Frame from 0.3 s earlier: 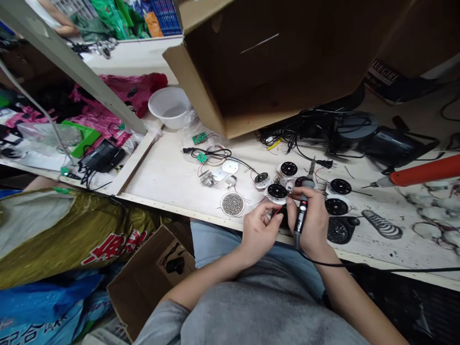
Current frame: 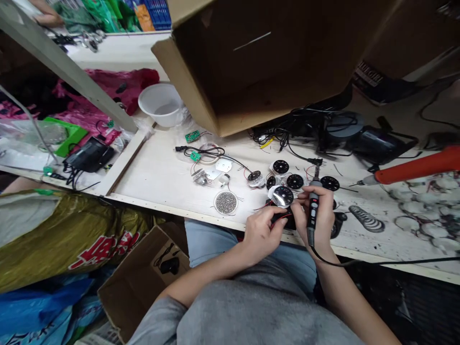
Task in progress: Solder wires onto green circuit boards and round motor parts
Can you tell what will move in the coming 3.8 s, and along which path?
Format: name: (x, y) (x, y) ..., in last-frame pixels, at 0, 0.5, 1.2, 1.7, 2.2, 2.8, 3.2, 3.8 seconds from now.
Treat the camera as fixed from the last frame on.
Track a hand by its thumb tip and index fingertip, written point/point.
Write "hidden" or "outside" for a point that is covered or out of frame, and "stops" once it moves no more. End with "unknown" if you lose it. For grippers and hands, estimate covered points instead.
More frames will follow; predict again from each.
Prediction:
soldering iron: (314, 203) (315, 202) (318, 200) (323, 202) (314, 203) (321, 196) (304, 193) (311, 182)
round motor with black disc: (282, 196) (282, 196) (288, 195) (293, 196) (281, 198) (252, 195) (249, 191) (250, 191)
left hand: (284, 219)/(287, 214) (270, 211)/(264, 196) (261, 205)/(254, 199) (252, 202)/(254, 195) (271, 194)/(260, 187) (240, 188)/(243, 180) (235, 184)/(238, 179) (237, 184)/(237, 179)
right hand: (294, 201)/(304, 190) (297, 199)/(305, 188) (305, 197)/(310, 187) (310, 200)/(316, 189) (300, 198)/(305, 188) (309, 189)/(311, 181) (296, 188)/(291, 180) (303, 174)/(302, 163)

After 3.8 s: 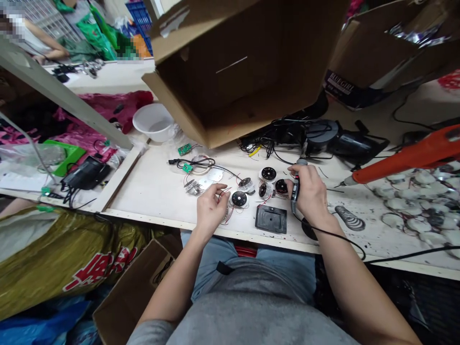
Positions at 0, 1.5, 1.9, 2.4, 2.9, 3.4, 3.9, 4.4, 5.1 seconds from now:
soldering iron: (296, 185) (316, 201) (314, 206) (294, 203) (293, 200) (290, 200) (292, 202) (315, 216) (354, 242)
round motor with black disc: (282, 186) (284, 197) (291, 201) (282, 199) stops
left hand: (227, 192)/(226, 187) (274, 194)/(270, 184) (268, 217)/(274, 205) (259, 210)/(261, 207) (264, 211)/(264, 211) (265, 212)/(265, 211) (271, 218)/(271, 221) (267, 208)/(266, 213) (265, 209)/(267, 211)
right hand: (288, 178)/(286, 168) (298, 197)/(303, 187) (306, 201)/(303, 193) (291, 197)/(283, 190) (281, 197)/(280, 190) (279, 194)/(277, 189) (279, 196)/(277, 191) (295, 205)/(291, 189) (318, 220)/(308, 219)

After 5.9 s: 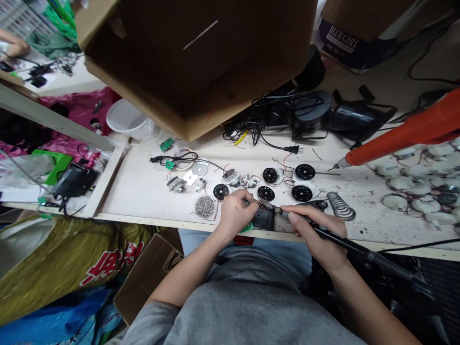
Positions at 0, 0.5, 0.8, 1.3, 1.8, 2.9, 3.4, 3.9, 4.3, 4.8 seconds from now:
soldering iron: (329, 235) (329, 236) (329, 236) (330, 235) (341, 241) (344, 244) (321, 244) (312, 244) stops
right hand: (291, 211)/(281, 209) (290, 211)/(280, 209) (289, 212)/(280, 210) (289, 210)/(280, 209) (300, 214)/(290, 212) (302, 216)/(293, 214) (286, 220)/(277, 216) (280, 219)/(271, 214) stops

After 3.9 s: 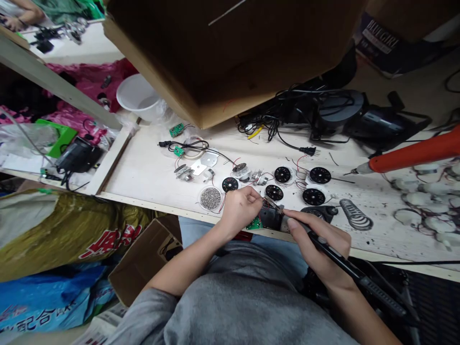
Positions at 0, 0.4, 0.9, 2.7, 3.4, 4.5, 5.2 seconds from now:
soldering iron: (325, 248) (324, 247) (328, 248) (345, 258) (279, 233) (273, 224) (267, 227)
black power cord with plug: (190, 148) (190, 148) (190, 148) (142, 134) (181, 208) stops
left hand: (255, 202)/(261, 203) (255, 203)/(261, 203) (255, 203)/(261, 203) (95, 77)/(89, 75) (237, 210)/(242, 209) (241, 209)/(239, 209) (240, 210)/(239, 217)
right hand: (291, 219)/(283, 213) (290, 218)/(283, 212) (294, 220)/(286, 213) (321, 236)/(316, 225) (257, 215)/(258, 205) (247, 209)/(253, 196) (247, 211)/(248, 199)

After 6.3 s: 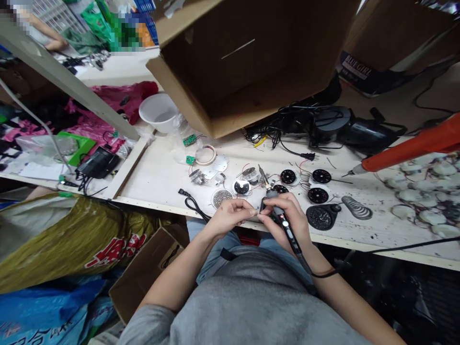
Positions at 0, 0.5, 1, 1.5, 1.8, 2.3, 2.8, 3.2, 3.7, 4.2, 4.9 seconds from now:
soldering iron: (285, 222) (288, 231) (285, 227) (285, 226) (278, 227) (298, 233) (333, 277) (324, 273) (319, 273) (313, 274) (328, 276)
left hand: (264, 211)/(253, 216) (264, 218)/(258, 223) (264, 214)/(260, 219) (260, 212)/(257, 217) (261, 214)/(258, 217) stops
right hand: (261, 213)/(263, 201) (273, 223)/(271, 214) (272, 219)/(271, 209) (273, 215)/(272, 207) (273, 217)/(265, 207) (282, 222)/(281, 212) (308, 256)/(298, 242) (300, 254)/(291, 241) (294, 252)/(287, 240) (292, 255)/(283, 243) (301, 252)/(293, 241)

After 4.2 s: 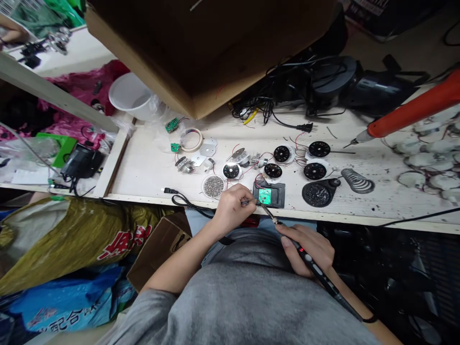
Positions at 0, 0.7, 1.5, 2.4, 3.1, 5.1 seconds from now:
soldering iron: (305, 255) (320, 256) (311, 252) (323, 256) (324, 256) hidden
green circuit board: (264, 196) (264, 196) (264, 196) (264, 196) (264, 196) (102, 137)
black power cord with plug: (185, 201) (186, 200) (186, 199) (186, 199) (186, 199) (59, 189)
left hand: (250, 200)/(253, 205) (249, 199)/(252, 204) (248, 198)/(252, 203) (247, 197)/(250, 203) (248, 197)/(250, 203) (95, 148)/(98, 149)
right hand: (285, 237)/(274, 226) (293, 233)/(284, 224) (287, 231)/(278, 223) (296, 231)/(288, 223) (296, 232)/(288, 223) unknown

